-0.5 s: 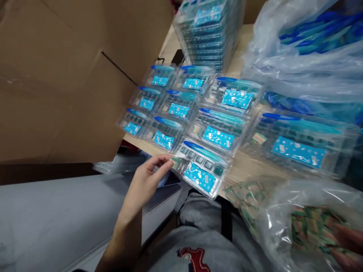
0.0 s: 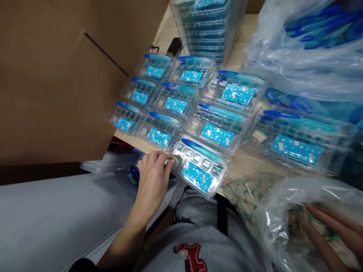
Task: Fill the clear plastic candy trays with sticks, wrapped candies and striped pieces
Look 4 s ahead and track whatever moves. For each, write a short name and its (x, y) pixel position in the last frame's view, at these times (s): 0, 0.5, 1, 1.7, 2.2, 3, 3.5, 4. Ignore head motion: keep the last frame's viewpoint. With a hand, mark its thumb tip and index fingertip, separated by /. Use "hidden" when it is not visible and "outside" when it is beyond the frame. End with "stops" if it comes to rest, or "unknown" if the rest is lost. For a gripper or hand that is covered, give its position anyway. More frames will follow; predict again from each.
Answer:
stack of green and orange striped pieces: (176, 162) (178, 165) (180, 170) stops
left hand: (168, 159)/(169, 158) (208, 179)/(209, 174) (335, 252)/outside (360, 256)/outside (359, 265)/outside (352, 264)/outside outside outside

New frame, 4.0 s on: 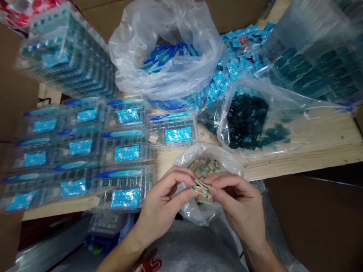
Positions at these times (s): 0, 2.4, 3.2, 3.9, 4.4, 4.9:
stack of green and orange striped pieces: (201, 188) hidden (104, 156) stops
stack of green and orange striped pieces: hidden (207, 173) (208, 183) (204, 182) (204, 186) (177, 174)
left hand: (197, 187)/(195, 188) (99, 156)/(104, 158) (198, 179)/(197, 176) (196, 177)/(194, 177) (199, 185)/(203, 185) (176, 174)/(173, 172)
right hand: (206, 186)/(213, 187) (207, 176)/(205, 164) (221, 189)/(217, 193) (221, 188)/(226, 182) (211, 191)/(204, 181) (202, 176)/(191, 178)

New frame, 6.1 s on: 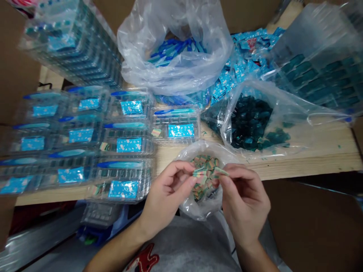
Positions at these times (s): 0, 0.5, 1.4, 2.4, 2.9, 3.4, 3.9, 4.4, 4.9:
stack of green and orange striped pieces: (201, 173) (201, 180) (191, 173) (175, 184) (99, 107) (111, 109) stops
left hand: (197, 177)/(195, 172) (202, 187)/(197, 177) (180, 177)/(189, 158) (166, 183)/(171, 176) (95, 105)/(97, 107) (115, 104)/(109, 107) (122, 129)/(128, 126) (201, 180)/(203, 172) (198, 175)/(206, 162)
right hand: (219, 177)/(224, 178) (203, 182)/(209, 180) (192, 180)/(194, 176) unknown

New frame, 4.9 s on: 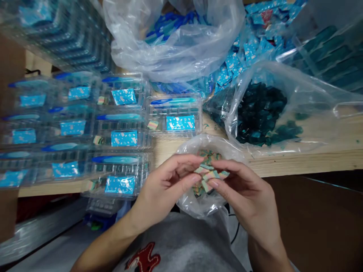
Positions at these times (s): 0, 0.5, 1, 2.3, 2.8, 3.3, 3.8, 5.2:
stack of green and orange striped pieces: (208, 174) (212, 177) (209, 176) (212, 170) (216, 171) (212, 176) (212, 178) (209, 175)
left hand: (199, 175)/(208, 161) (202, 171)/(204, 170) (200, 173)/(202, 168) (205, 170)/(210, 161) (200, 182)/(221, 164) (200, 179)/(219, 163) (203, 181)/(210, 173) (198, 180)/(202, 181)
right hand: (207, 179)/(214, 165) (205, 180)/(213, 171) (213, 183)/(219, 173) (217, 173)/(214, 161) (223, 166)/(223, 172) (222, 174)/(217, 175) (220, 176)/(220, 177) (213, 174)/(216, 173)

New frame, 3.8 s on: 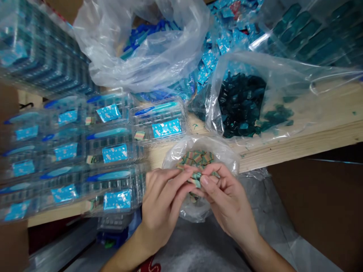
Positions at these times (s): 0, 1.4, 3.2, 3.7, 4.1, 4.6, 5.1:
stack of green and orange striped pieces: (197, 179) (196, 177) (42, 191) (62, 189) (51, 195) (14, 216) (14, 216)
left hand: (189, 184)/(195, 173) (185, 182)/(189, 184) (0, 203)/(8, 203) (34, 197)/(41, 194) unknown

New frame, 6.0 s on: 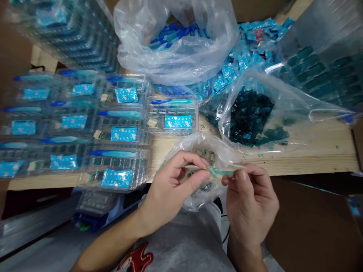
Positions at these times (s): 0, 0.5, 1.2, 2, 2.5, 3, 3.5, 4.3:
stack of green and orange striped pieces: (216, 172) (208, 176) (204, 166) (204, 166) (202, 168) (204, 167) (203, 170) (196, 179)
left hand: (207, 172)/(203, 169) (200, 167)/(202, 165) (201, 172)/(202, 167) (193, 173)/(202, 164) (191, 168)/(198, 167) (187, 169)/(198, 158) (190, 170)/(194, 162) (195, 187)/(198, 174)
right hand: (237, 167)/(237, 170) (219, 176)/(222, 174) (217, 169)/(220, 166) (208, 167)/(209, 156) (203, 170)/(205, 155) (205, 169)/(213, 155) (204, 173)/(209, 165) (198, 180)/(202, 170)

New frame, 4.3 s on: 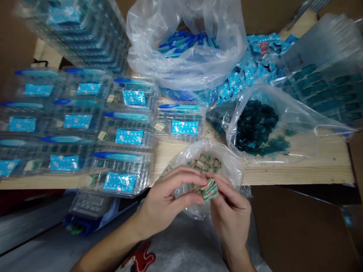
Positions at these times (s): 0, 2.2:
left hand: (208, 198)/(211, 185) (60, 83)/(54, 83)

